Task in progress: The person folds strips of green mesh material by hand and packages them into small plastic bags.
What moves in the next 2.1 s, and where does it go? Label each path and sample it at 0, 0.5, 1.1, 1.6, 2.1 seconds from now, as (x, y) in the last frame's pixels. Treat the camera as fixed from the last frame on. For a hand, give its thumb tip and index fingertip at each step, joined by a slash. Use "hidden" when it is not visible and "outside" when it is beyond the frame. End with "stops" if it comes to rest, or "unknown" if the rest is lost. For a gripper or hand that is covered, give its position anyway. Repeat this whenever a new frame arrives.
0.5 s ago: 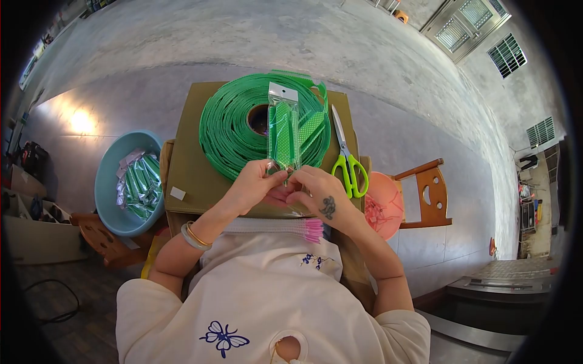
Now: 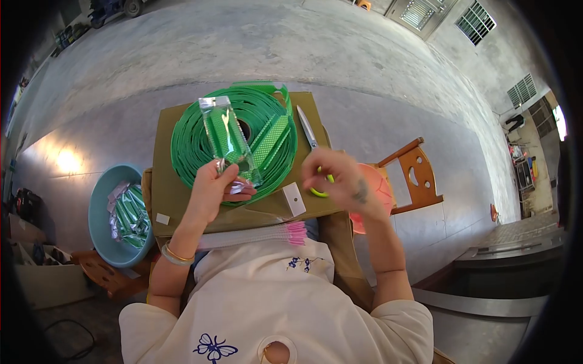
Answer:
left hand: (237, 165)/(241, 171) (227, 180)/(228, 170) (231, 183)/(232, 167) stops
right hand: (308, 178)/(311, 176) (361, 182)/(360, 183) (367, 173)/(366, 172) (367, 181)/(367, 182) (371, 191)/(369, 187)

